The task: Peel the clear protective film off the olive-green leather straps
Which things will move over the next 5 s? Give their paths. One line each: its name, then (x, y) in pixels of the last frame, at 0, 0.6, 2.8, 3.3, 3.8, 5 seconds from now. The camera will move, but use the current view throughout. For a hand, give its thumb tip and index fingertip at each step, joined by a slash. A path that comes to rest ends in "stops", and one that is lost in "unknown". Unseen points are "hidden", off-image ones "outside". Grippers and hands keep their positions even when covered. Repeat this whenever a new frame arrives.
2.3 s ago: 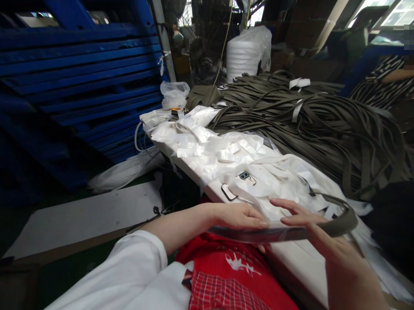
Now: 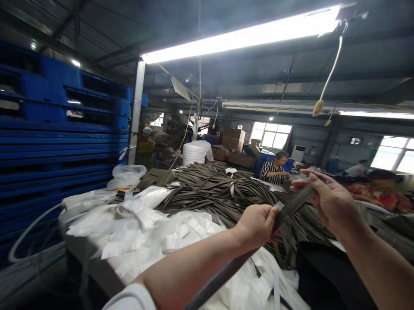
olive-green strap in clear film: (249, 252) (231, 264) (159, 264) (184, 272) (224, 285) hidden
left hand: (282, 207)/(277, 229) (271, 207)/(269, 227) (54, 264)/(44, 268) unknown
right hand: (309, 173)/(304, 172) (281, 193)/(278, 191) unknown

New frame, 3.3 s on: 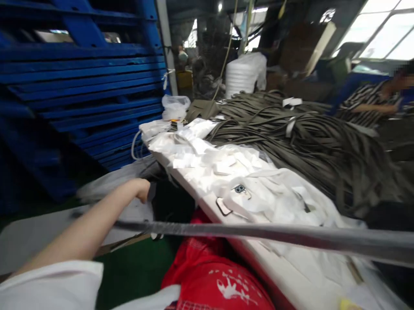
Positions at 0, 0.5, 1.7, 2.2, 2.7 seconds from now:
olive-green strap in clear film: (238, 193) (297, 226) hidden (243, 191) (284, 180)

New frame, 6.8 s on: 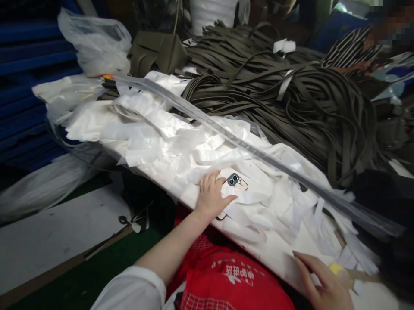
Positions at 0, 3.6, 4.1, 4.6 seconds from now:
clear film sleeve: hidden (184, 254) outside (248, 283)
left hand: (235, 195)/(226, 180) (141, 254)/(143, 249) (243, 291)/(231, 275) (258, 306)/(248, 273)

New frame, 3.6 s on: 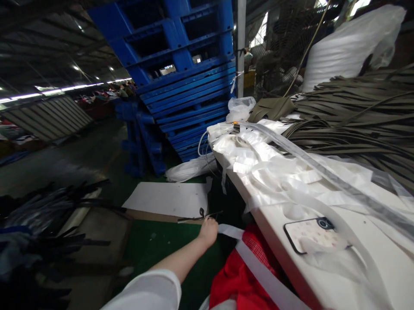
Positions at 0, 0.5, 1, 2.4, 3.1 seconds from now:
clear film sleeve: (249, 257) outside outside (346, 307) outside
left hand: (223, 228)/(223, 227) outside/(301, 303) outside (331, 272)/(329, 295) outside

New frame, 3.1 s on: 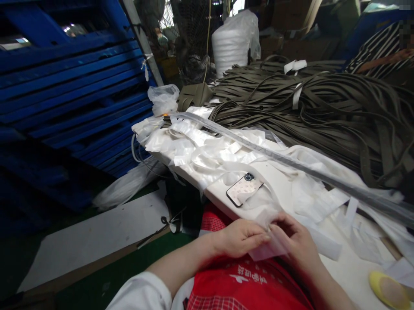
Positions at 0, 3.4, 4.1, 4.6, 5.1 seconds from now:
clear film sleeve: (269, 241) hidden (309, 271) (292, 259) (256, 222)
olive-green leather strap: hidden (378, 89) (384, 194) (317, 201) (328, 219)
left hand: (269, 238)/(257, 249) (273, 227)/(255, 233) (314, 309)/(291, 303) (291, 289)/(271, 284) (267, 246)/(260, 256)
right hand: (274, 224)/(273, 228) outside outside/(413, 145) (288, 221)/(283, 226) (301, 220)/(290, 217)

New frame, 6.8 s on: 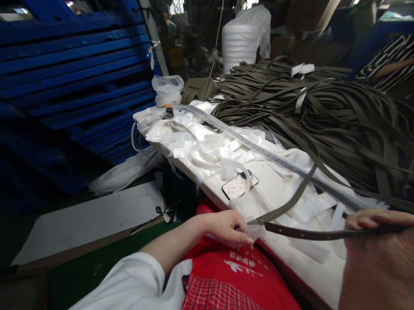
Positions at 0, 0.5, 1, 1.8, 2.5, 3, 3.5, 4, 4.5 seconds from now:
clear film sleeve: (255, 231) (258, 232) (249, 218) (246, 218) (257, 217) (248, 218) (241, 219) (245, 229) (260, 219)
olive-green leather strap: (336, 234) (330, 219) (298, 186) (290, 192) (302, 190) (307, 183) (290, 203) (321, 210) (307, 200)
left hand: (254, 247)/(247, 249) (257, 250)/(257, 251) (249, 228)/(258, 228) (247, 212)/(242, 231) (256, 211)/(252, 231) unknown
right hand: outside/(385, 233) (374, 198)/(337, 211) (272, 208)/(269, 218) (254, 202)/(231, 207) (269, 200)/(246, 200) (285, 188)/(256, 188) (327, 179)/(295, 180) (349, 188)/(325, 183) (284, 196)/(259, 194)

